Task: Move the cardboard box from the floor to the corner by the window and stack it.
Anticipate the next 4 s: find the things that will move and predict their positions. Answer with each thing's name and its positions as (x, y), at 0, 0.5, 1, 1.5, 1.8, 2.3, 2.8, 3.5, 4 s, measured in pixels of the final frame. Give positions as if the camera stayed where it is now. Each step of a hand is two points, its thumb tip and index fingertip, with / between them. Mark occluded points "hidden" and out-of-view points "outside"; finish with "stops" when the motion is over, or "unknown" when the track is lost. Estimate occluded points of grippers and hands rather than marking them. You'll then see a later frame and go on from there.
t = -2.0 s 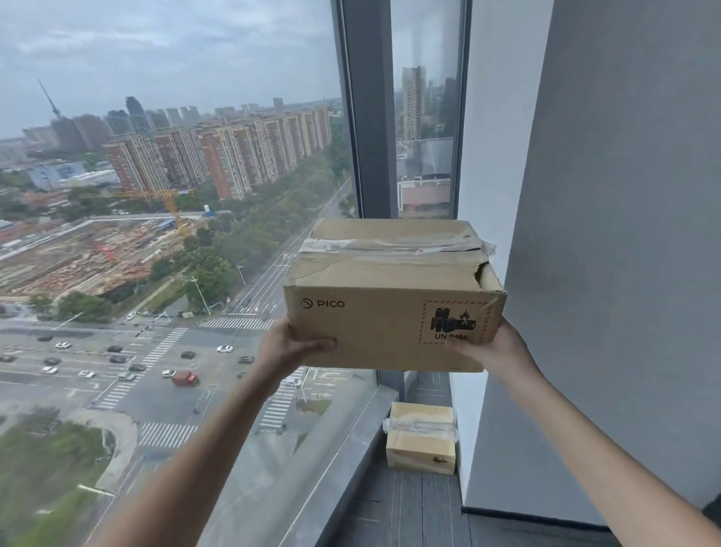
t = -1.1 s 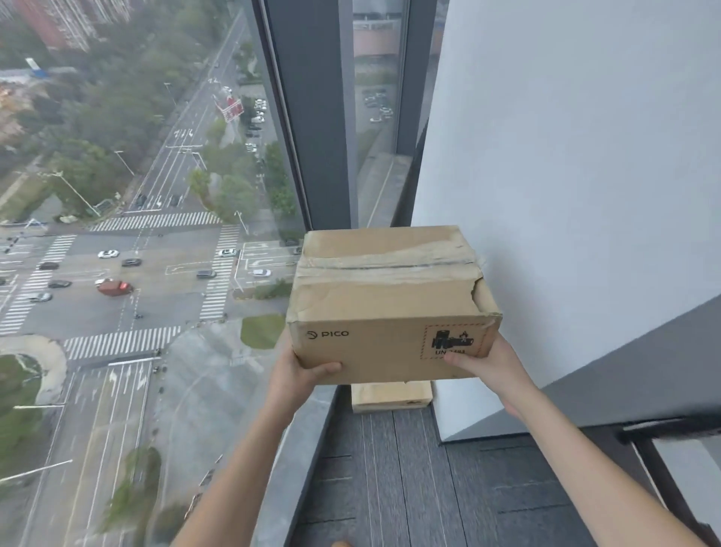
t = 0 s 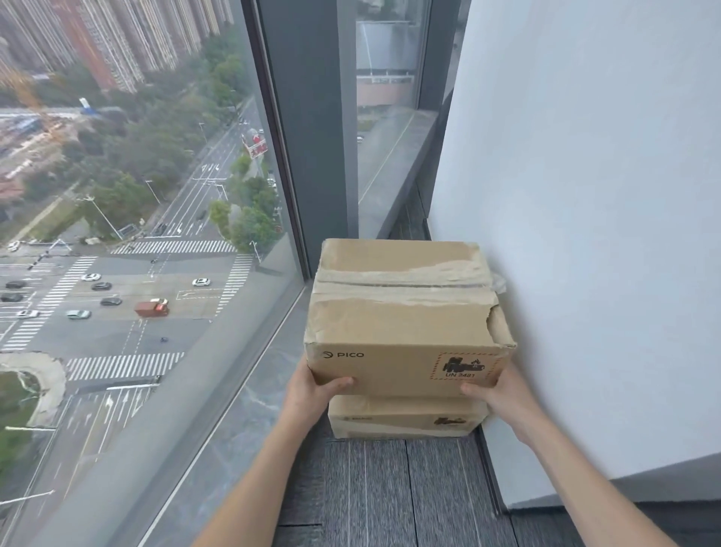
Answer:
cardboard box with torn corner: (408, 318) (406, 333) (412, 339) (413, 337) (413, 339) (423, 310) (423, 310) hidden hidden
left hand: (350, 385)/(331, 361) (357, 402)/(330, 379) (358, 410)/(337, 388) (360, 406)/(338, 384) (358, 416)/(334, 388) outside unknown
right hand: (459, 394)/(467, 365) (458, 400)/(476, 394) (469, 413)/(477, 395) (468, 410)/(476, 392) (474, 424)/(484, 396) (573, 519)/(550, 483) unknown

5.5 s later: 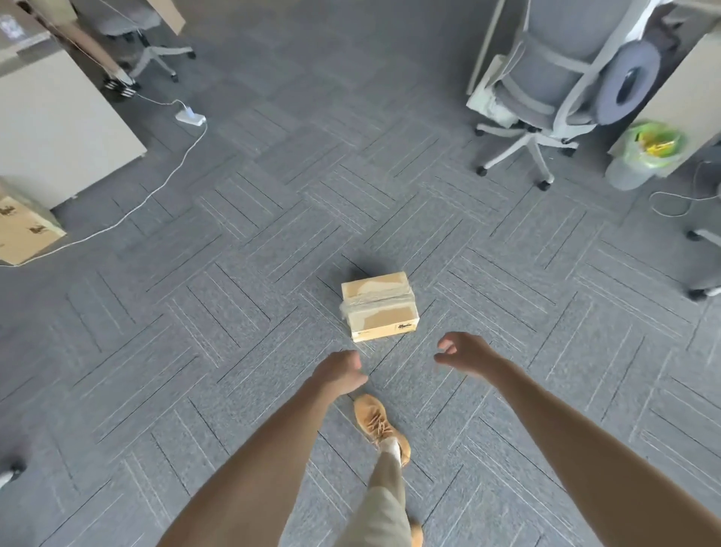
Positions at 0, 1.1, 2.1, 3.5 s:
cardboard box with clear tape: (380, 306) (380, 306) (378, 302) (214, 65)
left hand: (362, 374)/(356, 367) (366, 348)/(356, 345) (368, 337)/(361, 333) (187, 100)/(168, 95)
right hand: (436, 359)/(440, 350) (417, 334)/(422, 325) (403, 327)/(409, 319) (268, 67)/(269, 52)

